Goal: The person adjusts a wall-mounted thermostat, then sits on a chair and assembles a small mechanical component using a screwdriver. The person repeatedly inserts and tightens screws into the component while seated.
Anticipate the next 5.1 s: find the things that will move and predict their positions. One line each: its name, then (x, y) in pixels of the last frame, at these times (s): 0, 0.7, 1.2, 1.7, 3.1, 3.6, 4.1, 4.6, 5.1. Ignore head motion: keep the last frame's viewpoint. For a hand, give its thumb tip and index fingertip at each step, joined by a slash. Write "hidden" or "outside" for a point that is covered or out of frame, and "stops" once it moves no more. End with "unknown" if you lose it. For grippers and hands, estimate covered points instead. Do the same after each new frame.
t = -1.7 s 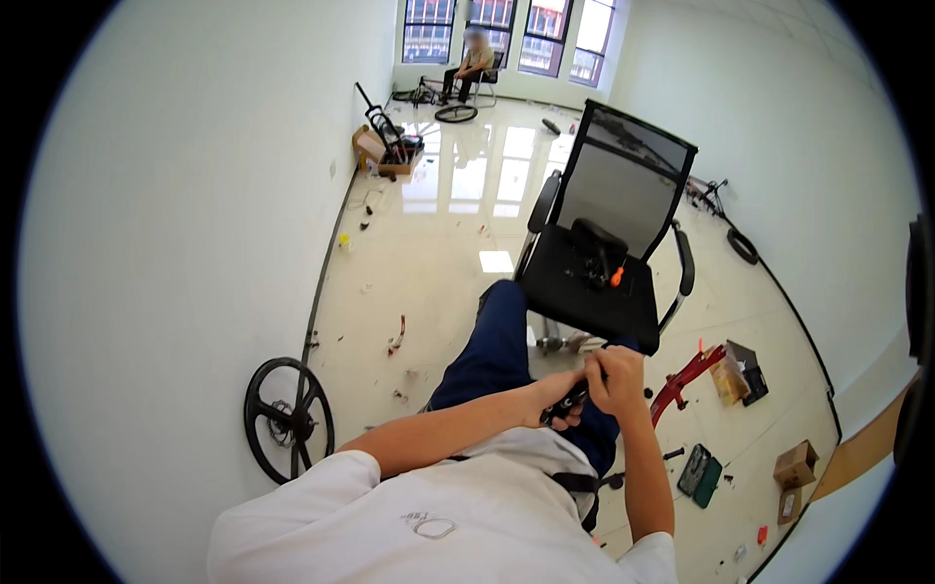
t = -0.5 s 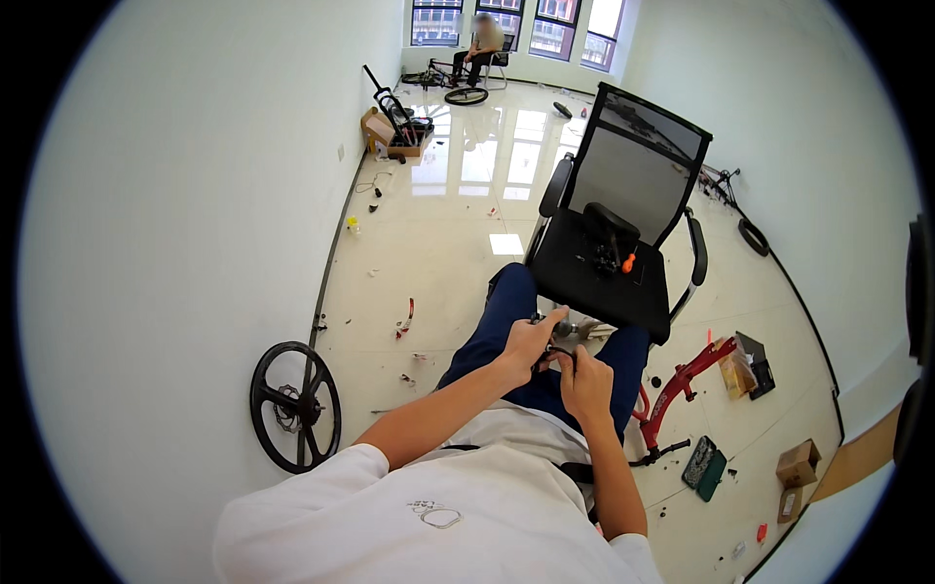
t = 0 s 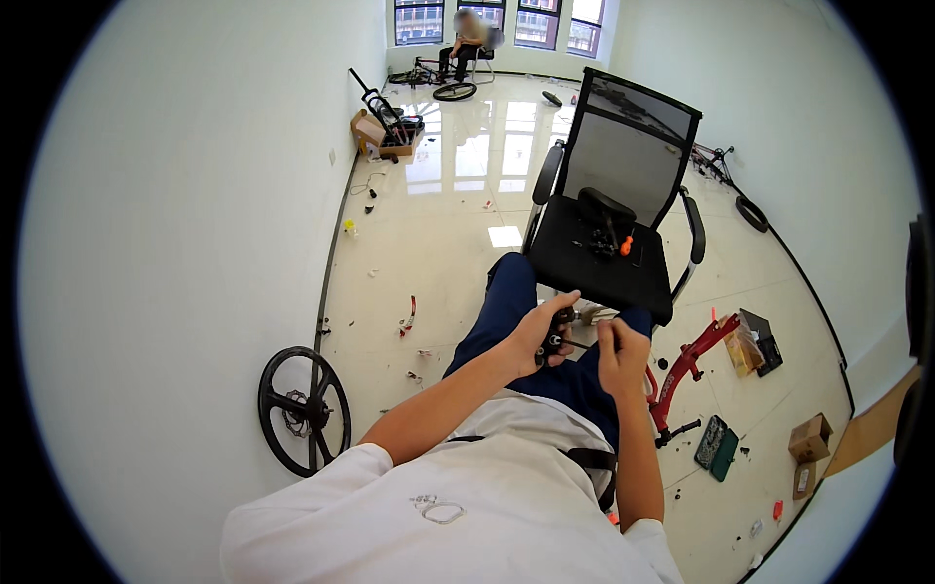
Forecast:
small black mechanical component: (554, 337) (557, 329) (557, 323) (558, 317) (568, 338) (558, 350) (540, 324) (549, 312) (551, 341)
thin dark hex key: (580, 345) (588, 350) (590, 341) (591, 332) (600, 338) (601, 331) (574, 324) (578, 324) hidden
left hand: (572, 289)/(553, 324) (565, 301)/(562, 343) (593, 326)/(577, 351) (563, 272)/(556, 311) (582, 322)/(573, 357) (576, 307)/(564, 343) (555, 281)/(540, 313) (559, 271)/(546, 303) (570, 296)/(554, 326)
right hand: (602, 322)/(607, 340) (636, 282)/(643, 317) (546, 302)/(558, 323) (657, 307)/(650, 332) (649, 317)/(638, 336) (660, 298)/(657, 326) (579, 337)/(594, 328) (572, 326)/(586, 342) (568, 347)/(575, 350)

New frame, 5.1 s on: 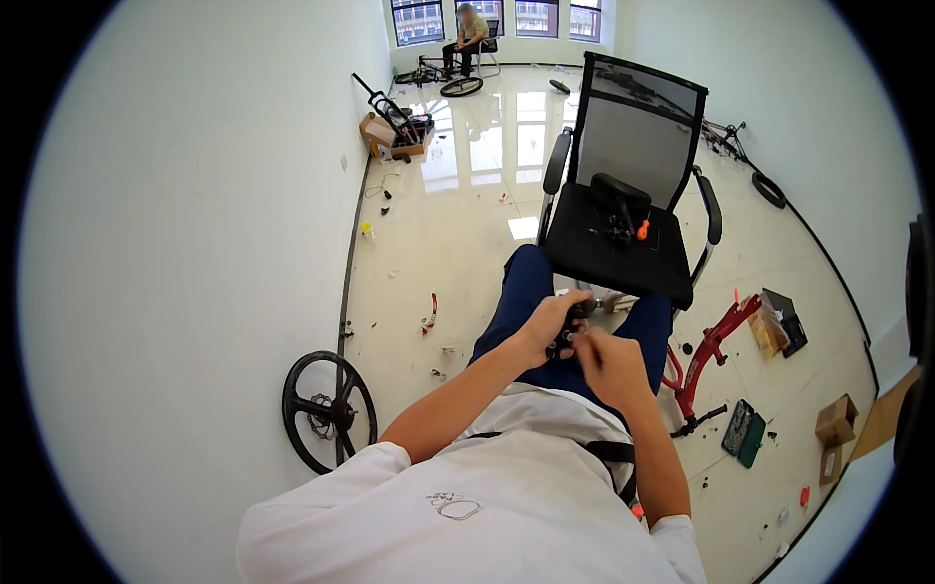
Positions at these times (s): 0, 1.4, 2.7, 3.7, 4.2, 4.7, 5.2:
small black mechanical component: (567, 333) (555, 370) (575, 364) (550, 306) (566, 306) (567, 317) (578, 347)
left hand: (584, 287)/(569, 318) (602, 318)/(577, 353) (585, 329)/(584, 351) (560, 283)/(563, 317) (568, 283)/(572, 310) (566, 275)/(565, 305) (604, 307)/(597, 330)
right hand: (583, 339)/(590, 342) (565, 371)/(584, 361) (578, 360)/(579, 366) (571, 325)/(574, 339) (575, 326)/(580, 334) (579, 321)/(573, 344) (588, 330)/(599, 332)

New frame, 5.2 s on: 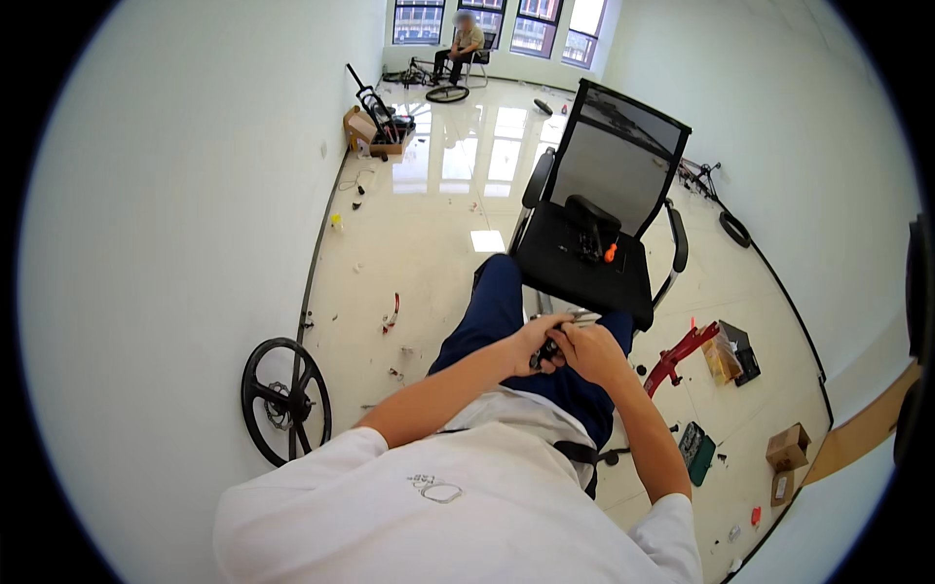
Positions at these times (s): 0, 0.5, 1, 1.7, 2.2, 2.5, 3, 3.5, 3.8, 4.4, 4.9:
small black mechanical component: (545, 352) (546, 329) (536, 315) (537, 307) (529, 301) (524, 311) (524, 298) (529, 301) (538, 286) (555, 286) (553, 286)
left hand: (572, 316)/(564, 337) (555, 292)/(549, 317) (550, 296)/(545, 325) (555, 289)/(544, 309) (547, 284)/(543, 315) (536, 292)/(538, 319) (545, 281)/(543, 311) (546, 280)/(534, 302) (555, 263)/(551, 294) (576, 260)/(564, 278) (572, 269)/(565, 302)
right hand: (556, 337)/(565, 340) (555, 339)/(548, 337) (558, 342)/(547, 364) (550, 332)/(542, 348) (548, 328)/(544, 337) (546, 338)/(549, 341) (546, 326)/(542, 334) (549, 317)/(533, 346) (562, 313)/(549, 324) (581, 301)/(557, 332) (570, 317)/(571, 332)

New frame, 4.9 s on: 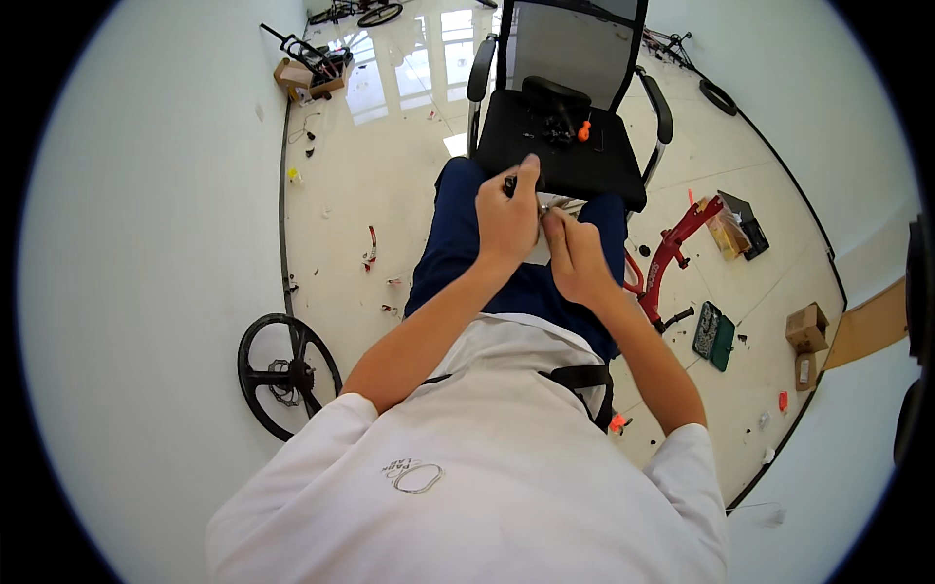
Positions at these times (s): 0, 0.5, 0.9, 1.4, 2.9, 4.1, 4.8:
small black mechanical component: (513, 187) (520, 229) (495, 253) (539, 285) (504, 244) (522, 316) (503, 271)
thin dark hex key: hidden (541, 240) (538, 252) hidden hidden (528, 269) (537, 263)
left hand: (531, 162)/(532, 202) (548, 179)/(539, 215) (512, 209)/(504, 245) (552, 248)/(561, 254) (514, 199)/(527, 215) (534, 273)/(534, 288) (508, 228)/(510, 257)
right hand: (540, 221)/(547, 237) (526, 244)/(546, 238) (548, 259)/(551, 250) (517, 250)/(514, 245) (528, 276)/(511, 249) (517, 303)/(544, 294) (556, 276)/(555, 257)

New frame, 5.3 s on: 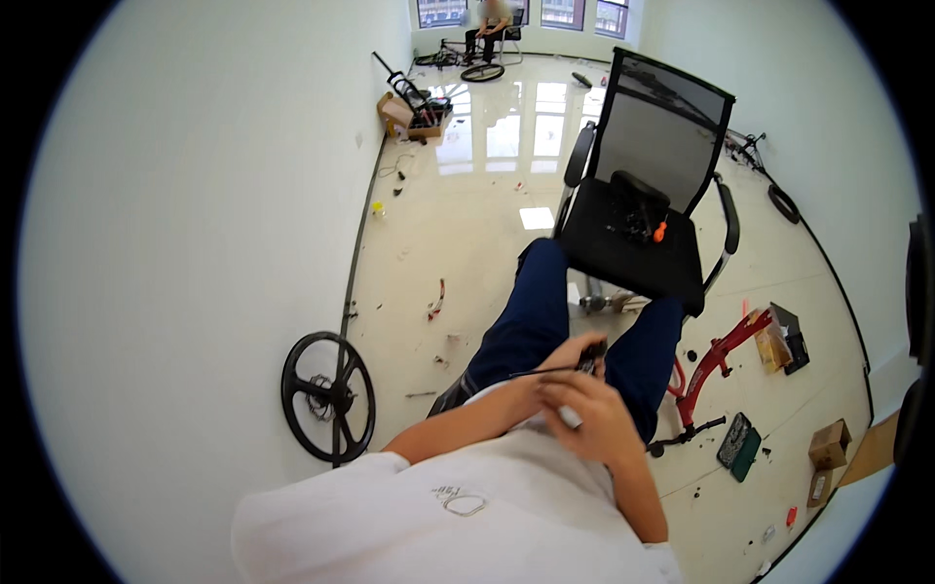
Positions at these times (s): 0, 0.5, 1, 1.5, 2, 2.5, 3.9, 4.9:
small black mechanical component: (589, 359) (570, 339) (591, 377) (579, 363) (577, 372) (546, 287) (593, 332) (576, 373)
thin dark hex key: (544, 371) (603, 353) (594, 381) (582, 411) (543, 380) (554, 338) (584, 296) (557, 412)
left hand: (602, 334)/(597, 359) (582, 297)/(580, 325) (610, 333)/(608, 360) (603, 317)/(593, 348) (599, 344)/(605, 348) (538, 244)/(547, 278) (607, 313)/(597, 336) (610, 334)/(603, 360)
right hand: (550, 408)/(546, 391) (604, 372)/(609, 354) (616, 369)/(622, 345) (576, 421)/(582, 371) (556, 384)/(578, 376) (582, 370)/(584, 358) (584, 320)/(580, 295) (555, 388)/(572, 368)

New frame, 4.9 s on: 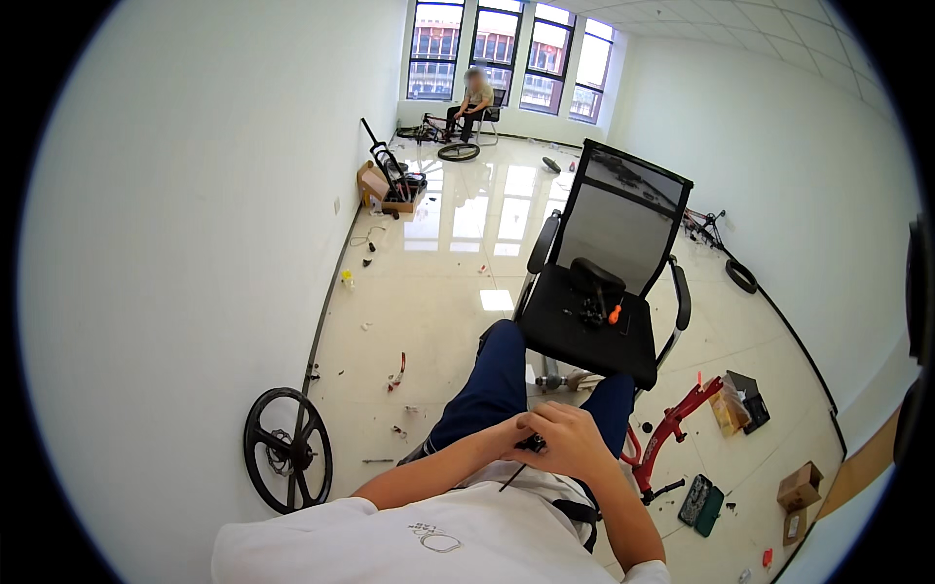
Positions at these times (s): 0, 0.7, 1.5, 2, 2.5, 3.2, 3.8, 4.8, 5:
small black mechanical component: (532, 442) (524, 430) (489, 379) (496, 381) (516, 381) (526, 421) hidden (520, 403) (513, 395)
thin dark hex key: (514, 474) (497, 428) (513, 406) (530, 400) (541, 407) (555, 416) hidden hidden hidden
left hand: (564, 407)/(557, 430) (544, 407)/(544, 418) (478, 351)/(489, 372) (500, 361)/(502, 382) (528, 365)/(518, 386) (535, 388)/(533, 412) (525, 390)/(517, 418) (511, 357)/(513, 382) (502, 359)/(509, 382)
right hand: (512, 454)/(528, 436) (505, 431)/(519, 425) (518, 419)/(510, 410) (532, 408)/(523, 420) (544, 396)/(541, 425) (558, 418)/(575, 430) (462, 426)/(481, 418) (498, 414)/(504, 394) (502, 419)/(502, 401)

